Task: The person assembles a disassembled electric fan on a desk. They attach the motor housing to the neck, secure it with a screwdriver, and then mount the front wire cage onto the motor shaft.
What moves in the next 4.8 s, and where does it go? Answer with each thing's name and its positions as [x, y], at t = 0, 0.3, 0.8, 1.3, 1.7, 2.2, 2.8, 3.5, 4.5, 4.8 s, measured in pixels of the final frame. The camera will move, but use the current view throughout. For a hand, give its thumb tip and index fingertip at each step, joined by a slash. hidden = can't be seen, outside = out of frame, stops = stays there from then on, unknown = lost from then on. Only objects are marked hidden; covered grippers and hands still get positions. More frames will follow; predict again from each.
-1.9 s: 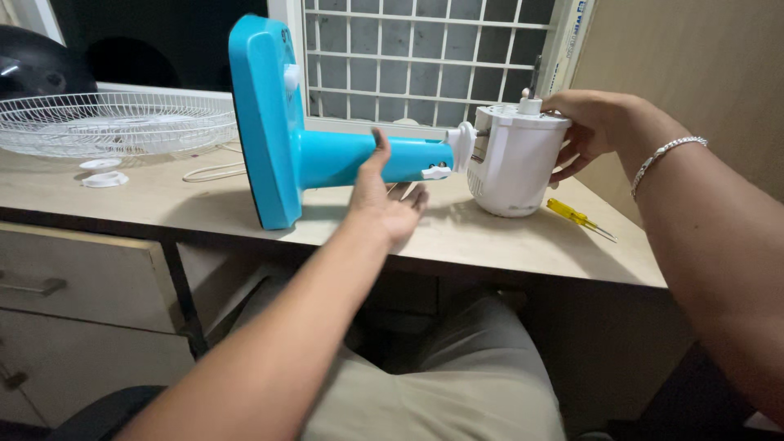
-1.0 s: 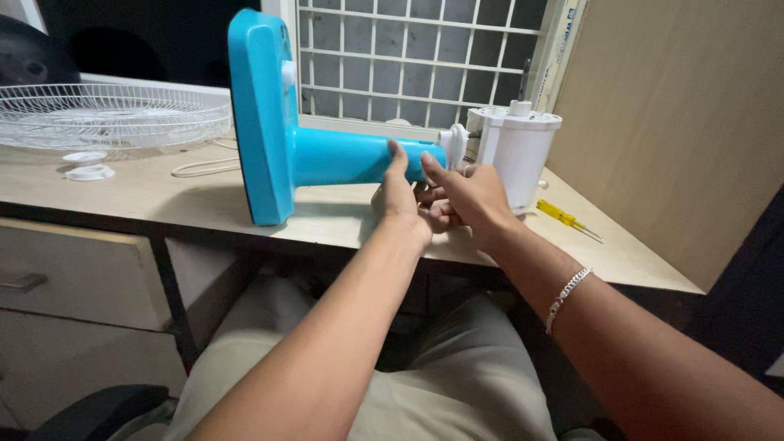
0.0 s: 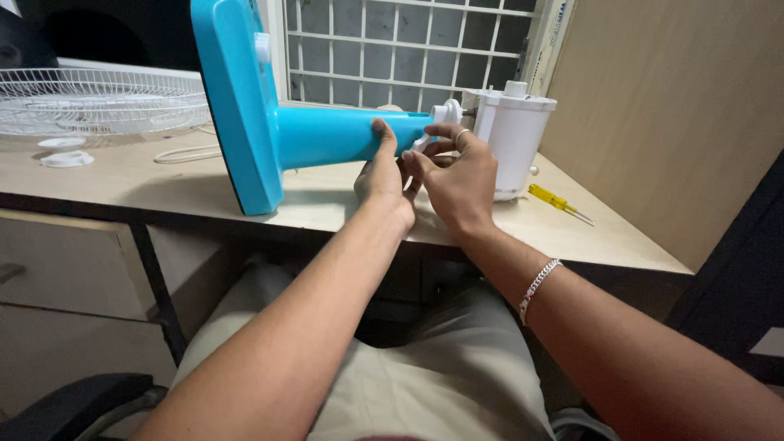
right hand: [409, 154]/[424, 129] [421, 132]/[416, 167] [417, 146]/[434, 133] [402, 148]/[410, 156] [405, 159]/[421, 138] [404, 159]/[417, 138] [405, 153]/[420, 146] [404, 157]/[416, 135] [401, 159]/[411, 142] [406, 158]/[416, 154]

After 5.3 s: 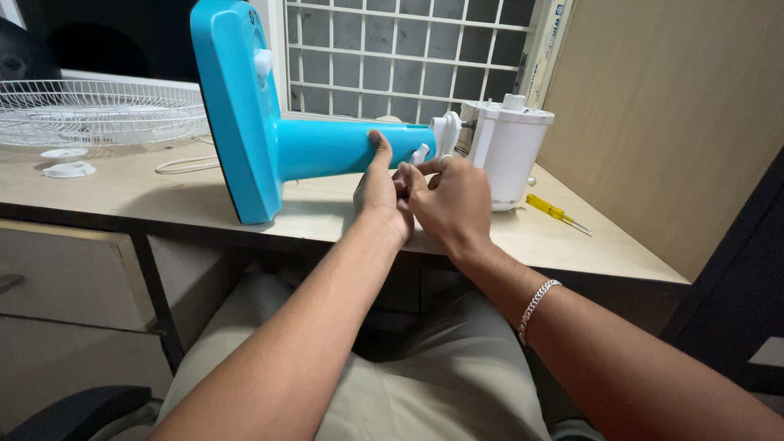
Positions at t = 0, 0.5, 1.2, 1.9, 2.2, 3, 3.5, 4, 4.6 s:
right hand: [405, 166]/[413, 165] [405, 172]/[416, 170] [411, 163]/[416, 146] [417, 157]/[423, 147] [415, 158]/[421, 151] [413, 161]/[422, 143] [413, 148]/[426, 163] [419, 147]/[421, 167] [415, 161]/[414, 143]

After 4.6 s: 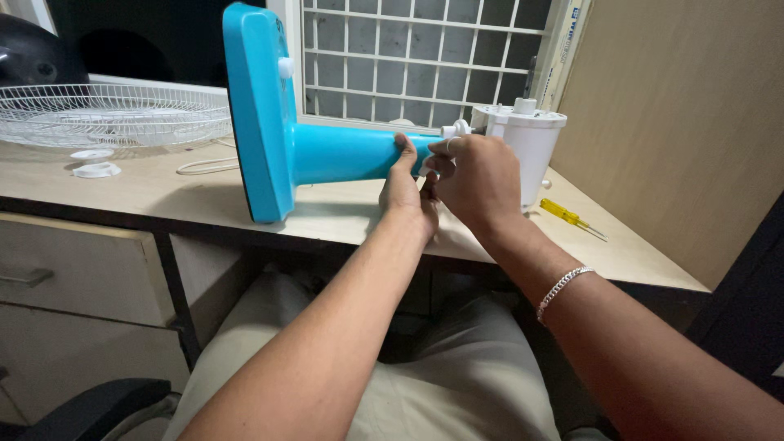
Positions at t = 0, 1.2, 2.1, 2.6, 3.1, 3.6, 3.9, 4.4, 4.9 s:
left hand: [400, 133]/[415, 147] [402, 131]/[419, 148] [402, 134]/[418, 151] [402, 131]/[430, 154] [399, 134]/[427, 161] [402, 131]/[420, 149] [403, 132]/[416, 145] [401, 132]/[428, 158] [402, 135]/[424, 154]
right hand: [433, 165]/[431, 147] [432, 168]/[437, 152] [429, 166]/[438, 166] [436, 148]/[447, 155] [429, 156]/[430, 175] [431, 159]/[446, 156] [429, 159]/[445, 169] [431, 158]/[427, 176] [427, 162]/[436, 155]

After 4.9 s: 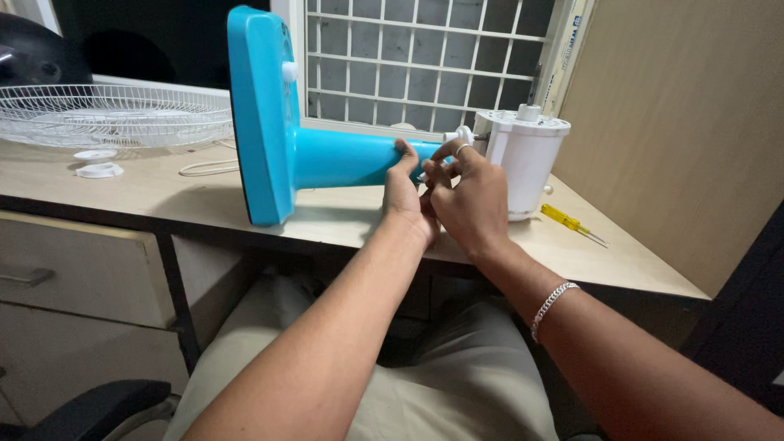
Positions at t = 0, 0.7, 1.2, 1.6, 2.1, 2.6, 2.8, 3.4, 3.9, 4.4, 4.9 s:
right hand: [428, 165]/[437, 158] [426, 171]/[437, 163] [433, 165]/[440, 170] [426, 180]/[430, 183] [431, 184]/[446, 157] [422, 184]/[429, 182] [416, 187]/[423, 182] [427, 173]/[443, 170] [418, 185]/[427, 189] [425, 184]/[431, 161] [425, 177]/[431, 190]

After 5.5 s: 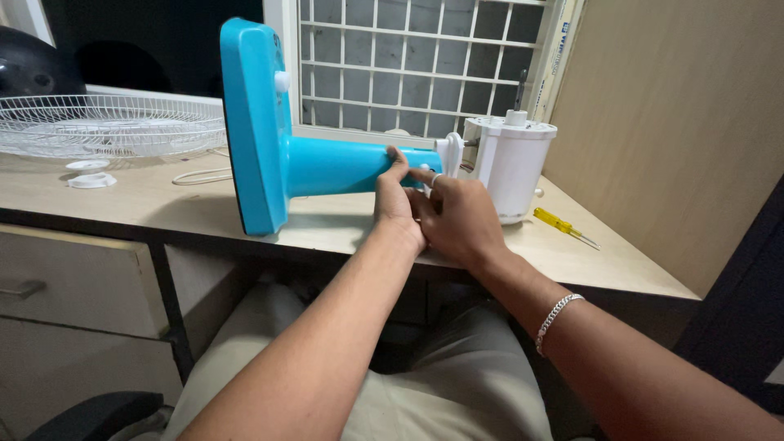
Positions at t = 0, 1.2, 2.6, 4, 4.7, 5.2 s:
small white wing knob: [425, 175] [407, 173] stops
white wire fan cage with open hub: [110, 123] [110, 123] [110, 123] [87, 119] [91, 127] [124, 136]
white wire fan cage with solid hub: [110, 135] [110, 135] [110, 135] [84, 132] [83, 143] [84, 155]
left hand: [395, 146]/[418, 166] [357, 180]/[325, 180] [272, 192]/[218, 167] [139, 158]/[102, 122] [146, 164]/[170, 138] [20, 78]/[2, 100]
right hand: [410, 194]/[423, 193] [478, 150]/[566, 111] [479, 149]/[514, 123] [320, 217]/[330, 224] stops

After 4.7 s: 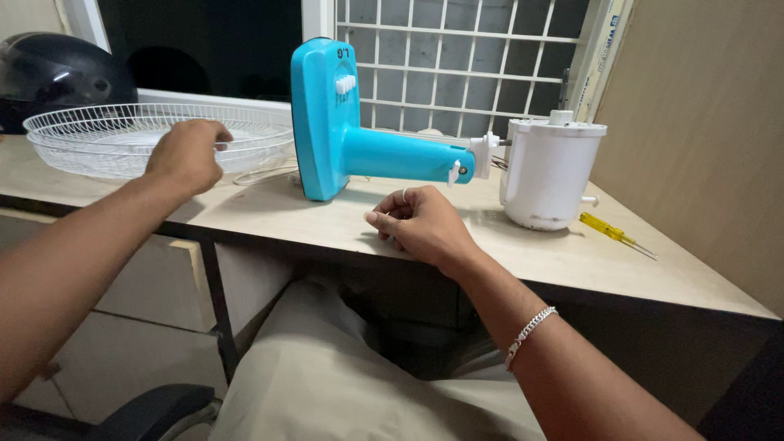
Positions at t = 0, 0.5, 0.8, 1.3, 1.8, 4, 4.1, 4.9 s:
white wire fan cage with open hub: [162, 134] [185, 141] [179, 140] [188, 135] [134, 108] hidden outside [583, 63]
left hand: [205, 167]/[226, 142] [100, 90]/[86, 110] [95, 135]/[84, 159] [82, 116]/[82, 133] [16, 71]/outside outside outside [379, 51]/[409, 63]
right hand: [369, 216]/[375, 225] [367, 216]/[375, 225] [363, 211]/[371, 220] [232, 171]/[249, 159] [194, 89]/[222, 110] unknown

